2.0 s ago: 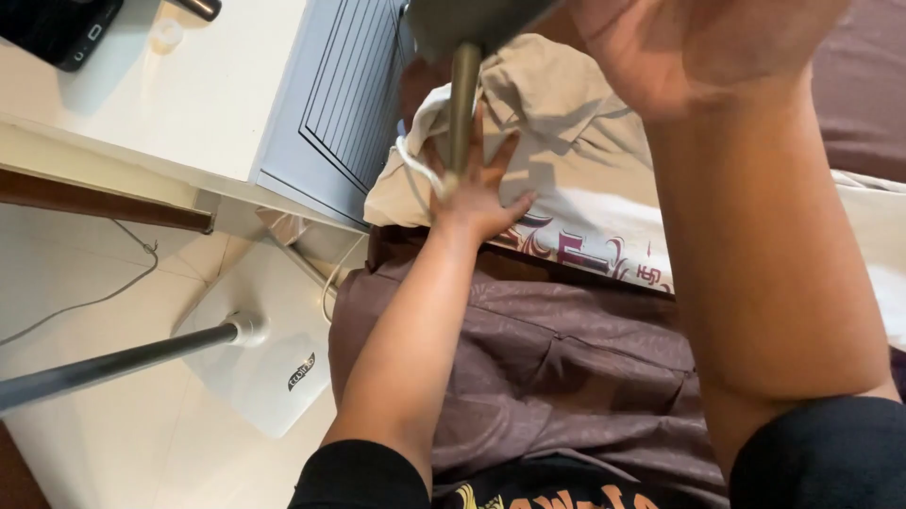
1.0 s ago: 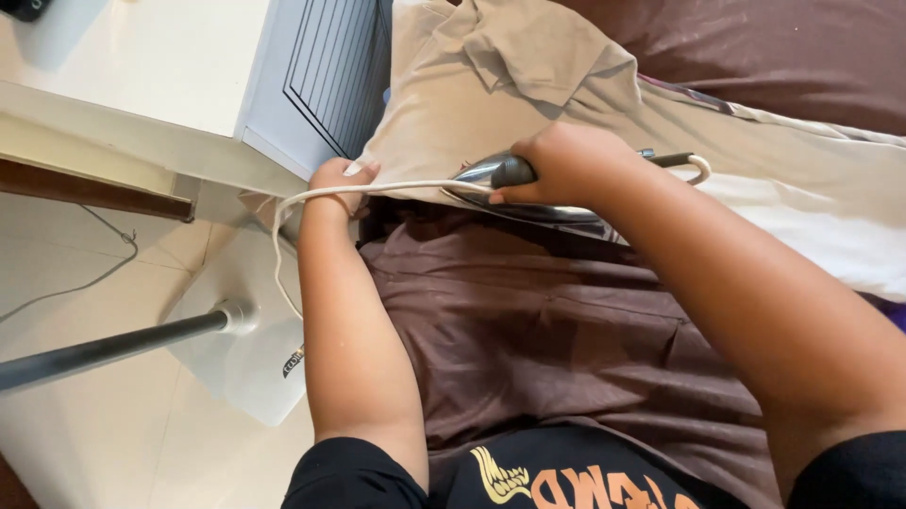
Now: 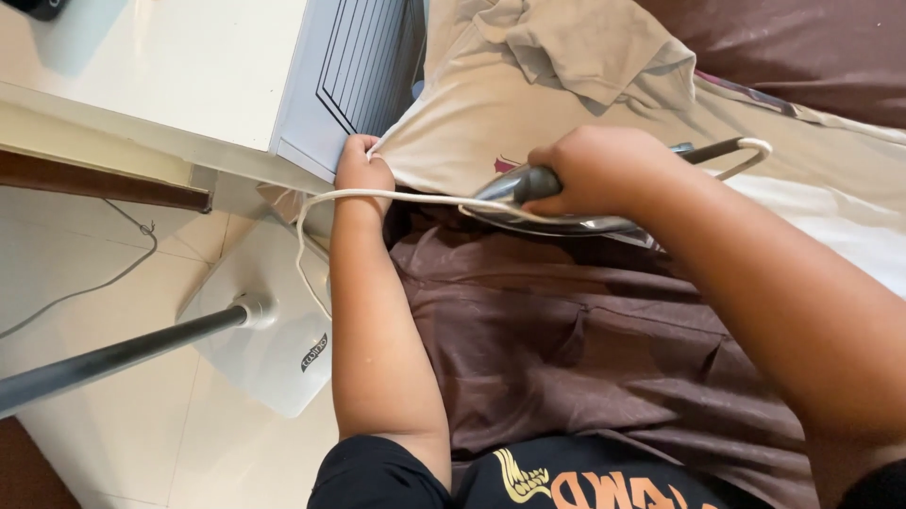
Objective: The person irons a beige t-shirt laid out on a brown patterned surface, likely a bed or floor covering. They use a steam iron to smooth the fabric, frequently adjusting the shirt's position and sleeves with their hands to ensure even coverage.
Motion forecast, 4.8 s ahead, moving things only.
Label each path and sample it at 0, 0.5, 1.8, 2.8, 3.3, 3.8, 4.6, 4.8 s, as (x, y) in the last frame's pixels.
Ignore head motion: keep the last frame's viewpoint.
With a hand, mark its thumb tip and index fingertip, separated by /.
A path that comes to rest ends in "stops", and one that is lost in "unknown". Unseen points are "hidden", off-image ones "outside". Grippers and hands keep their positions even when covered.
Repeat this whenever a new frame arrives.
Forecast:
clothes iron with white cord: (559, 198) (543, 118) (541, 120) (551, 123) (524, 188) (516, 144) (617, 210) (650, 200)
beige printed t-shirt: (651, 127) (675, 166) (686, 156) (687, 158) (688, 157) (694, 156) (756, 166) (760, 163)
left hand: (369, 163)/(382, 149) (403, 135)/(401, 155) (428, 99)/(403, 124) (415, 99)/(398, 123) (409, 101)/(405, 116) (412, 121)/(395, 159) (523, 125)/(495, 65) (521, 133)/(514, 83)
right hand: (526, 206)/(552, 184) (504, 115)/(539, 94) (503, 109)/(551, 90) (510, 106)/(558, 94) (482, 197)/(504, 177) (477, 129)/(511, 117) (572, 202)/(606, 192) (603, 185)/(639, 162)

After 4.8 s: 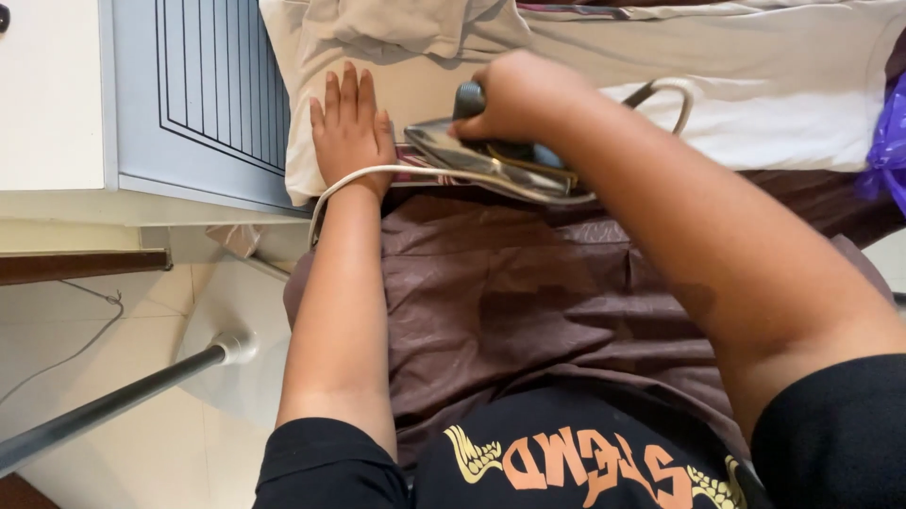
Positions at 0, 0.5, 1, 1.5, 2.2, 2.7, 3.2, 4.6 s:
clothes iron with white cord: (503, 141) (496, 94) (510, 147) (606, 126) (704, 125) (746, 135) (812, 147) (857, 154)
beige printed t-shirt: (602, 78) (613, 79) (606, 89) (549, 96) (572, 107) (627, 112) (568, 112) (585, 92)
left hand: (383, 114)/(364, 71) (386, 129)/(368, 72) (383, 118)/(367, 82) (451, 85)/(422, 44) (461, 87)/(418, 45) (614, 95)/(615, 45) (611, 126)/(621, 77) (509, 121)/(508, 75)
right hand: (450, 139)/(486, 109) (461, 108)/(479, 73) (473, 156)/(501, 134) (571, 95)/(608, 102) (681, 90)/(729, 95) (726, 90)/(779, 103) (799, 95)/(859, 114) (860, 102)/outside

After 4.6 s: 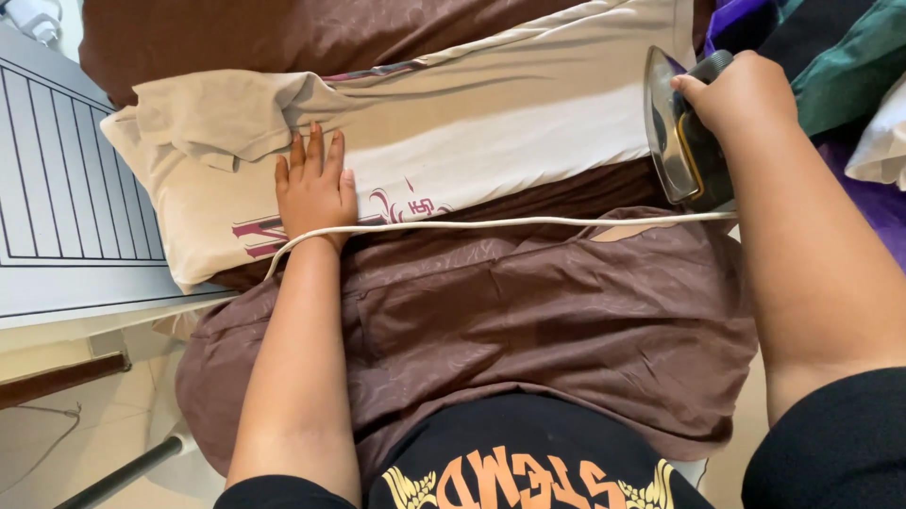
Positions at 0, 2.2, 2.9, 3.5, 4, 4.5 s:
clothes iron with white cord: (689, 127) outside outside hidden hidden hidden
right hand: (672, 81)/(727, 87) outside outside (670, 228)/(671, 235) (739, 290)/(770, 322) (811, 275)/(817, 288)

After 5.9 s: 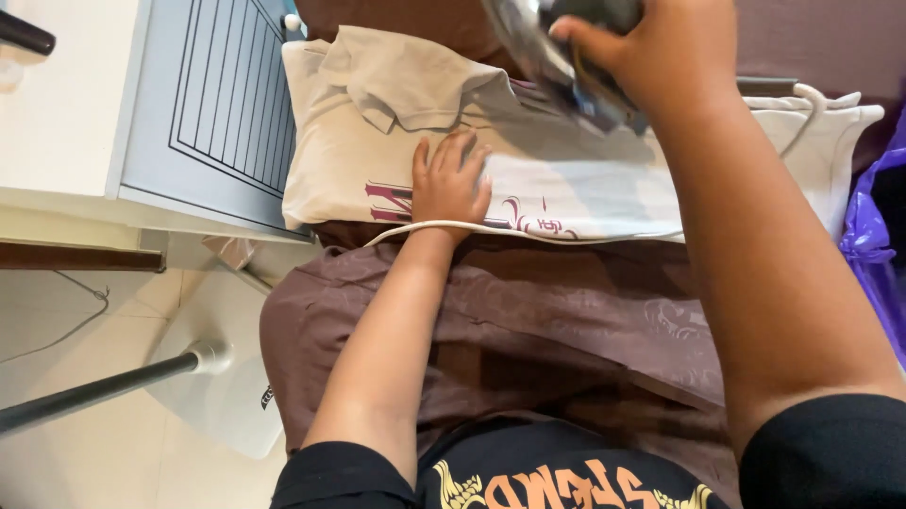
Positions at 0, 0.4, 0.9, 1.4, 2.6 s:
clothes iron with white cord: hidden (451, 184) (397, 155) (403, 177) (747, 218)
beige printed t-shirt: (566, 163) (566, 163) (532, 162) (553, 165) (587, 169)
left hand: (481, 181)/(481, 148) (218, 206)/(230, 209) (297, 206)/(293, 217) (260, 213)/(258, 202) (470, 149)/(448, 114)

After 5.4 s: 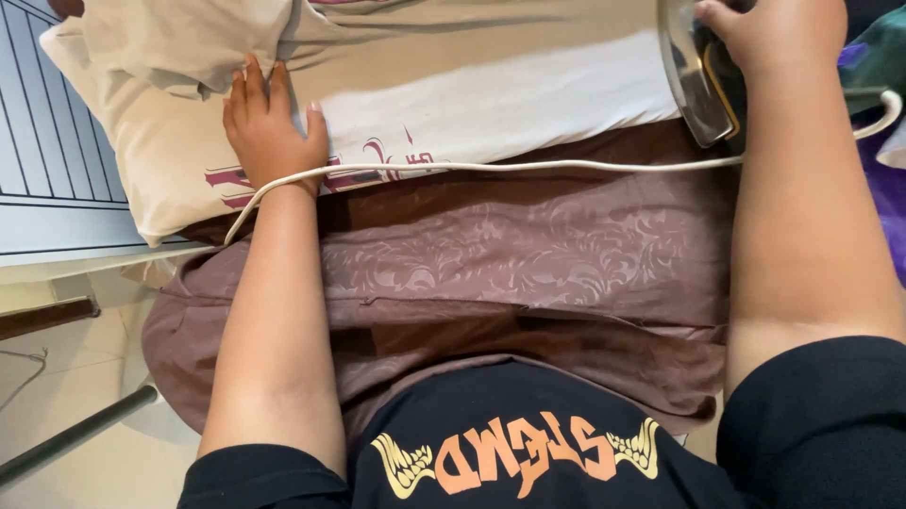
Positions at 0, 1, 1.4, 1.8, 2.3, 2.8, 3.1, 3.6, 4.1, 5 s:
clothes iron with white cord: (705, 64) (644, 67) (603, 74) (573, 73) (448, 79) (422, 85) (306, 158) (476, 109) (619, 81) (675, 75)
beige printed t-shirt: (396, 92) (393, 88) (398, 83) (419, 87) (409, 62) (382, 100) (419, 79) (405, 90) (411, 85) (402, 85)
left hand: (310, 108)/(279, 66) (303, 118)/(286, 101) (305, 119)/(286, 102) (312, 118)/(292, 99) (310, 113)/(291, 95) (238, 131)/(207, 104) (193, 145)/(176, 116) (211, 142)/(178, 115) (222, 143)/(170, 116) (210, 143)/(169, 113)
right hand: (685, 16)/(756, 15) (619, 32)/(675, 21) (562, 60)/(611, 49) (527, 48)/(568, 18) (414, 89)/(439, 48) (371, 61)/(407, 32) (259, 167)/(289, 132) (436, 76)/(481, 62) (595, 43)/(648, 39) (657, 30)/(708, 34)

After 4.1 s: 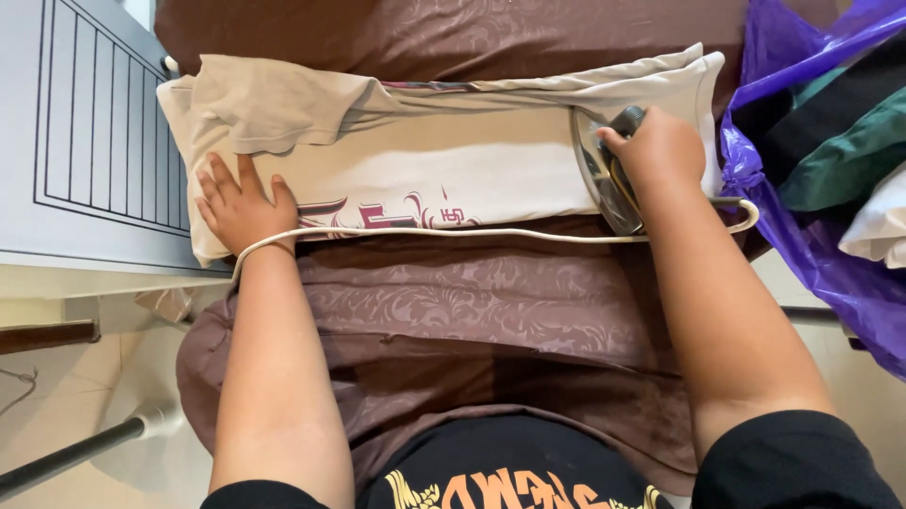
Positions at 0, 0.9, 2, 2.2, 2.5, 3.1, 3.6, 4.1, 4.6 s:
clothes iron with white cord: (620, 167) (665, 167) (703, 186) (706, 175) (700, 185) (697, 182) (706, 184) (714, 162) (719, 155)
right hand: (602, 136)/(644, 138) (651, 132)/(690, 139) (702, 147)/(744, 163) (704, 136)/(748, 153) (695, 147)/(738, 161) (689, 146)/(734, 158) (697, 151)/(746, 159) (707, 121)/(772, 134) (717, 117)/(764, 133)

